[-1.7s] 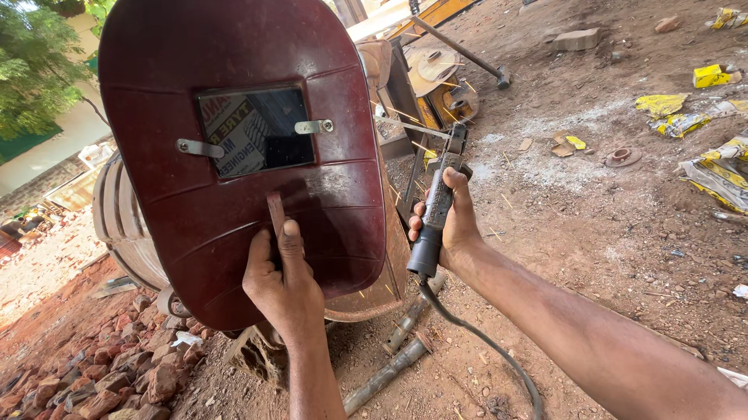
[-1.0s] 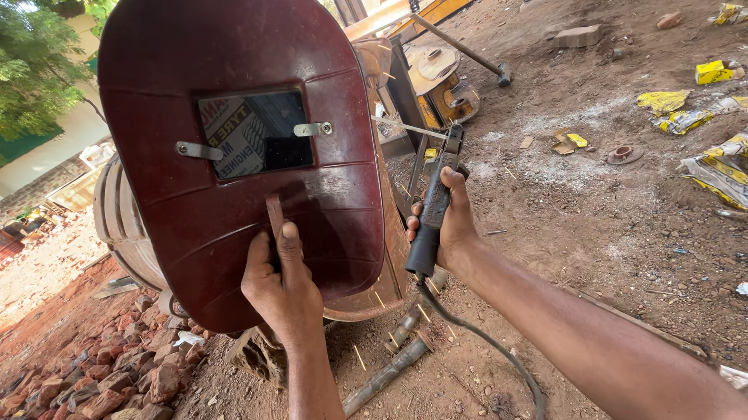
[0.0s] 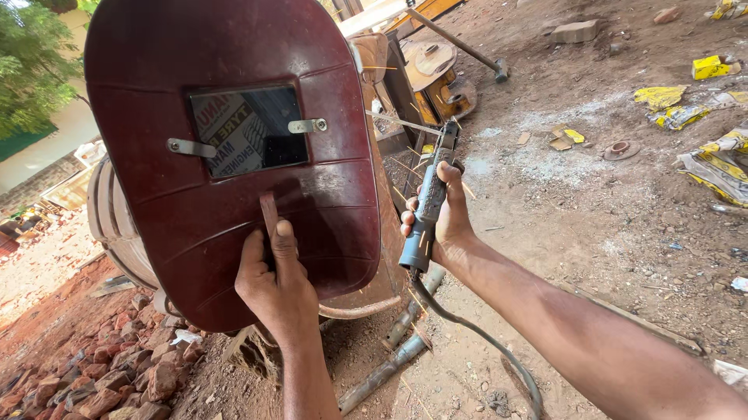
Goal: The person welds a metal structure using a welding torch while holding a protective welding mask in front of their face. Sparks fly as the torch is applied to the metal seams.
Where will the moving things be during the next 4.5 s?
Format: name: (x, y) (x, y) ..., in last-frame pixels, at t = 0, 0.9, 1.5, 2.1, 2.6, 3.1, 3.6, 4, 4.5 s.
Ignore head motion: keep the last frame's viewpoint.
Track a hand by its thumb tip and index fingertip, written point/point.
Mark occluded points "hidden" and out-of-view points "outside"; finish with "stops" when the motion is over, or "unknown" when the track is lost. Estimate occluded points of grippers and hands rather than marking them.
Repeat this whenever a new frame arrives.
maroon handheld welding mask: (238, 157) (167, 195) (213, 166) (258, 158) (251, 160) stops
left hand: (281, 223)/(290, 236) (215, 236)/(242, 247) (265, 228)/(273, 235) (295, 229)/(302, 243) (291, 231)/(301, 242) stops

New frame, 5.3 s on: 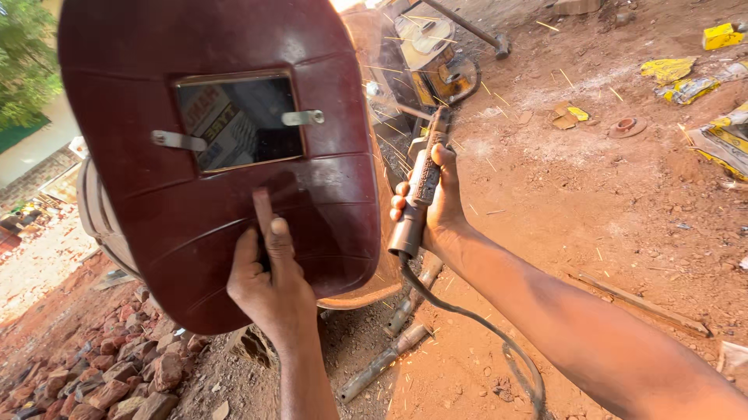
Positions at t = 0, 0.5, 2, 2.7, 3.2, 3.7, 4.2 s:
maroon handheld welding mask: (228, 149) (184, 219) (162, 186) (183, 166) (256, 139) (248, 144) (242, 143)
black welding electrode holder with rod: (422, 182) (491, 154) (414, 195) (408, 194) (405, 182) stops
left hand: (278, 223)/(282, 227) (176, 237)/(201, 240) (229, 231)/(243, 235) (245, 222)/(258, 223) (288, 213)/(300, 230) stops
right hand: (444, 147)/(415, 175) (518, 112)/(485, 141) (400, 198)/(396, 201) (390, 196)/(391, 197) (381, 197)/(373, 203) stops

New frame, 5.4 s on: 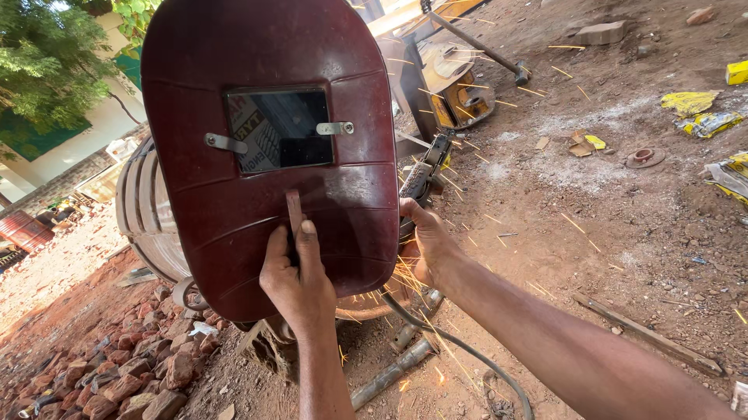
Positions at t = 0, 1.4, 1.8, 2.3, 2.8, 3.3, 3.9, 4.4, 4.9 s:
maroon handheld welding mask: (273, 154) (184, 214) (203, 188) (252, 164) (284, 153) (278, 155) (278, 155) (277, 156) (235, 165)
left hand: (305, 224)/(315, 243) (229, 243)/(253, 253) (249, 234)/(272, 242) (292, 226)/(301, 233) (312, 229)/(319, 238) (309, 230)/(316, 238) (309, 230)/(318, 242) (309, 230)/(317, 236) (281, 226)/(281, 226)
right hand: (394, 206)/(385, 214) (411, 193)/(410, 196) (405, 195)/(402, 201) (398, 196)/(396, 201) (399, 195)/(381, 207) (397, 196)/(379, 207) (397, 191)/(378, 203) (398, 192)/(380, 202) (405, 194)/(396, 199)

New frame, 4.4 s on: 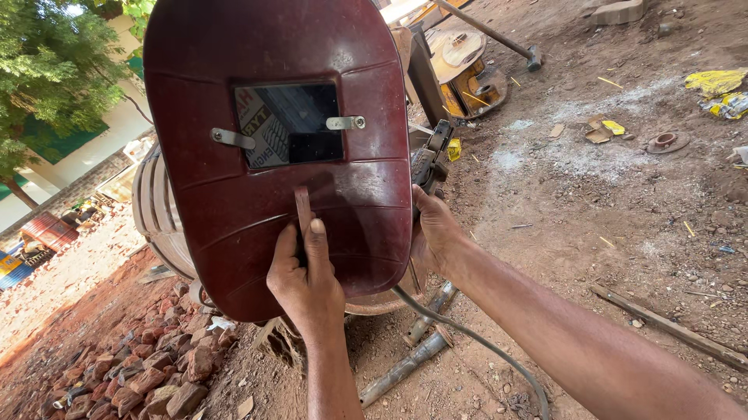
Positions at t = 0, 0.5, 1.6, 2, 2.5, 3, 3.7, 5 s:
maroon handheld welding mask: (280, 149) (239, 160) (192, 189) (193, 183) (271, 151) (265, 156) (262, 156) (198, 188)
black welding electrode holder with rod: (423, 174) (423, 187) (423, 200) (423, 201) (420, 201) (416, 199) (417, 196) (426, 190)
left hand: (315, 224)/(323, 230) (287, 221)/(288, 220) (244, 232)/(267, 245) (249, 230)/(271, 235) (305, 217)/(310, 220) (301, 222)/(315, 240) (300, 223)/(315, 240) (252, 231)/(269, 236)
right hand: (405, 183)/(387, 194) (413, 185)/(404, 191) (410, 198)/(405, 202) (410, 205)/(404, 209) (403, 209)/(394, 214) (401, 208)/(398, 212) (400, 205)/(395, 209) (411, 189)/(410, 192)

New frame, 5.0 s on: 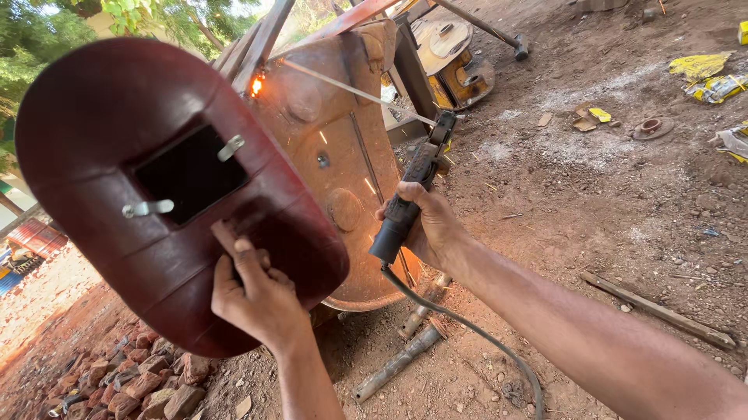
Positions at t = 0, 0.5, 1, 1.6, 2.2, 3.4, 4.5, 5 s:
maroon handheld welding mask: (182, 198) (179, 190) (255, 161) (257, 163) (215, 175) hidden outside outside
black welding electrode holder with rod: (414, 187) (406, 191) (405, 183) (405, 179) (405, 185) (566, 289) outside (262, 35)
left hand: (240, 238)/(258, 242) (240, 239)/(259, 244) (296, 230)/(291, 223) (295, 233)/(296, 225) (271, 237)/(266, 227) (81, 344)/(107, 337) outside outside
right hand: (399, 187)/(399, 190) (387, 195)/(390, 197) (381, 197)/(373, 202) (385, 196)/(374, 198) (384, 194)/(386, 190) (549, 290)/(549, 292) outside (209, 90)/(286, 35)

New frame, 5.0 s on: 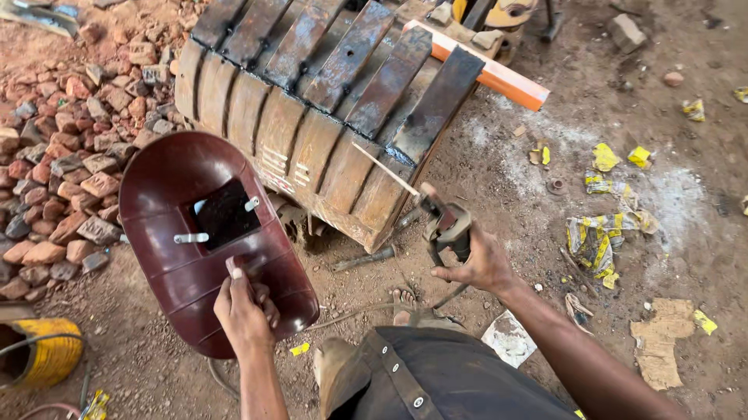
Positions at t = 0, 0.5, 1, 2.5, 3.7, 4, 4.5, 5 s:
maroon handheld welding mask: (217, 243) (218, 202) (235, 179) (313, 162) (377, 184) (376, 184) (318, 179) (190, 287)
black welding electrode holder with rod: (446, 228) (439, 232) (449, 233) (452, 243) (452, 247) (450, 247) (463, 241) (473, 251)
left hand: (235, 270)/(250, 280) (237, 236)/(252, 251) (246, 215)/(261, 229) (309, 209)/(317, 220) (362, 220)/(358, 234) (360, 220)/(355, 237) (312, 219)/(319, 229) (205, 295)/(221, 305)
right hand: (433, 272)/(449, 213) (422, 270)/(448, 214) (430, 271)/(460, 222) (446, 240)/(446, 236) (451, 239)/(443, 238) (449, 237)/(443, 238) (465, 236)/(458, 228) (459, 253)/(467, 245)

